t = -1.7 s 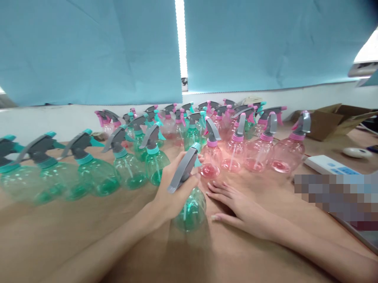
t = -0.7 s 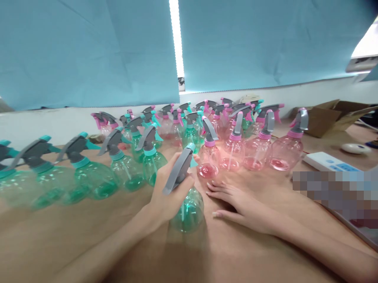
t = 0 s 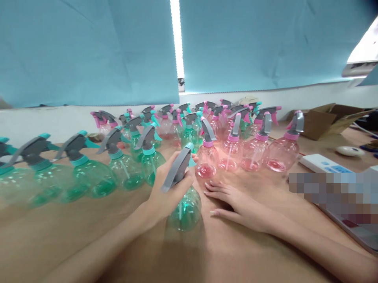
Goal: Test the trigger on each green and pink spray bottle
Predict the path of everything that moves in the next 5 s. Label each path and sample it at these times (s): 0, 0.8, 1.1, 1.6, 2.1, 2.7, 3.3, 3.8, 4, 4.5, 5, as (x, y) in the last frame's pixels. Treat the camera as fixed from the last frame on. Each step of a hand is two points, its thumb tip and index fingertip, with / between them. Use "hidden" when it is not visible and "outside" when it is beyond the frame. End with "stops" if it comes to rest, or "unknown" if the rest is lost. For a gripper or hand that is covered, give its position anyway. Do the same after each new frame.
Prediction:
left hand: (192, 173)/(191, 170) (196, 177)/(193, 167) (194, 178)/(194, 165) (190, 179)/(192, 169) (189, 178)/(192, 171) (192, 174)/(196, 156) (192, 175)/(197, 157) (193, 174)/(196, 156) (192, 175)/(196, 157) (190, 176)/(193, 166) (189, 176)/(192, 161)
right hand: (211, 217)/(203, 192) (211, 216)/(202, 193) (211, 215)/(203, 193) (212, 216)/(203, 192) (212, 215)/(203, 193) (211, 216)/(202, 193) (211, 216)/(202, 193) (211, 216)/(201, 193) (211, 216)/(201, 194) (211, 216)/(202, 192) (212, 229)/(203, 193)

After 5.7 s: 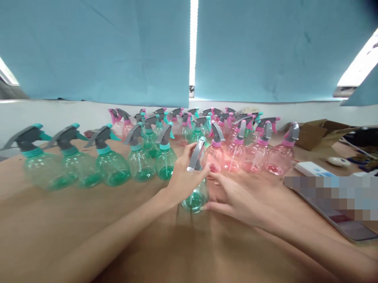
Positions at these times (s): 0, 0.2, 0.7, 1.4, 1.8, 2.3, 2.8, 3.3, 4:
green spray bottle: (196, 191) (192, 190) (189, 170) (188, 159) (188, 157) (193, 151) stops
pink spray bottle: (216, 156) (216, 156) (216, 156) (216, 156) (216, 156) (216, 156) (218, 157) (222, 181) (205, 204)
left hand: (205, 164)/(203, 147) (210, 170)/(202, 147) (169, 192)/(170, 183) (172, 194)/(174, 188) (171, 192)/(174, 187) (179, 192)/(183, 190) (195, 188)/(198, 184) (226, 181)/(215, 158) (207, 178)/(213, 164)
right hand: (204, 205)/(201, 174) (194, 201)/(191, 176) (191, 177)/(195, 158) (190, 165)/(194, 148) (195, 165)/(197, 146) (219, 157)/(222, 146) (212, 158)/(215, 149) (217, 182)/(221, 164) unknown

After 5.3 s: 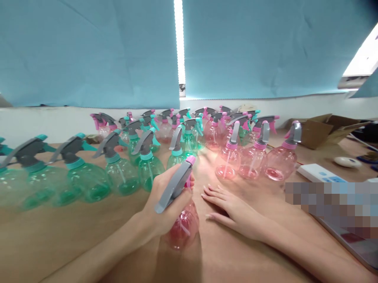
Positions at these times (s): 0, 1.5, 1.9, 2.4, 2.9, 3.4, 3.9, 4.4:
left hand: (189, 188)/(189, 193) (189, 187)/(197, 171) (189, 186)/(196, 173) (190, 187)/(193, 183) (190, 186)/(189, 187) (193, 184)/(197, 170) (194, 189)/(196, 171) (195, 191)/(197, 167)

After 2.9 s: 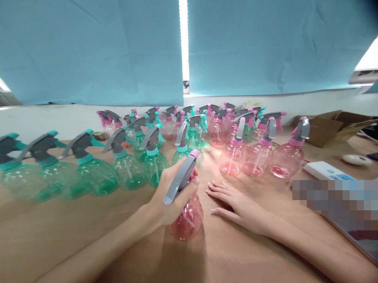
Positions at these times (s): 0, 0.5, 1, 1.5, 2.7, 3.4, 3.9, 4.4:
left hand: (197, 180)/(196, 181) (199, 178)/(203, 165) (200, 183)/(201, 166) (201, 186)/(203, 162) (197, 186)/(203, 174) unknown

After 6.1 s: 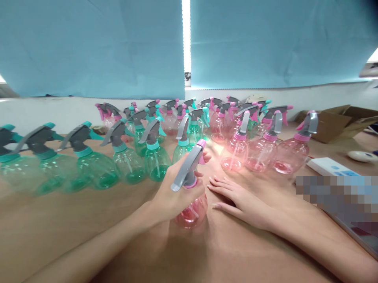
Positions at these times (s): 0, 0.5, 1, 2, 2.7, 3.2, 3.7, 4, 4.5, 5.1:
pink spray bottle: (191, 202) (190, 202) (190, 203) (191, 202) (190, 202) (191, 203) (191, 203) (192, 202) (200, 201) (230, 190)

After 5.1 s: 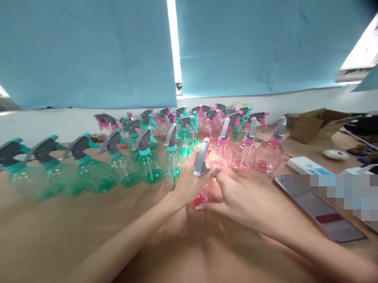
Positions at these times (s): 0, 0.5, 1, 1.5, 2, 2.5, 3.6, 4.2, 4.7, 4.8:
pink spray bottle: (200, 188) (203, 176) (200, 162) (198, 159) stops
pink spray bottle: (221, 155) (221, 155) (221, 155) (221, 155) (221, 155) (222, 151) (212, 190) (181, 205) (177, 197) (177, 196)
left hand: (221, 168)/(212, 148) (196, 177)/(189, 158) (184, 202)/(188, 199) (184, 202)/(187, 200) (185, 198)/(186, 197) (204, 188)/(204, 187) (223, 173)/(213, 154) (186, 179)/(191, 167) (181, 175)/(186, 164) (180, 175)/(184, 166)
right hand: (202, 204)/(206, 178) (196, 182)/(201, 165) (194, 167)/(199, 149) (193, 164)/(199, 148) (200, 163)/(204, 143) (219, 152)/(228, 140) (208, 192)/(212, 180) (178, 226)/(182, 193) (205, 210)/(203, 195) (203, 211)/(202, 196)

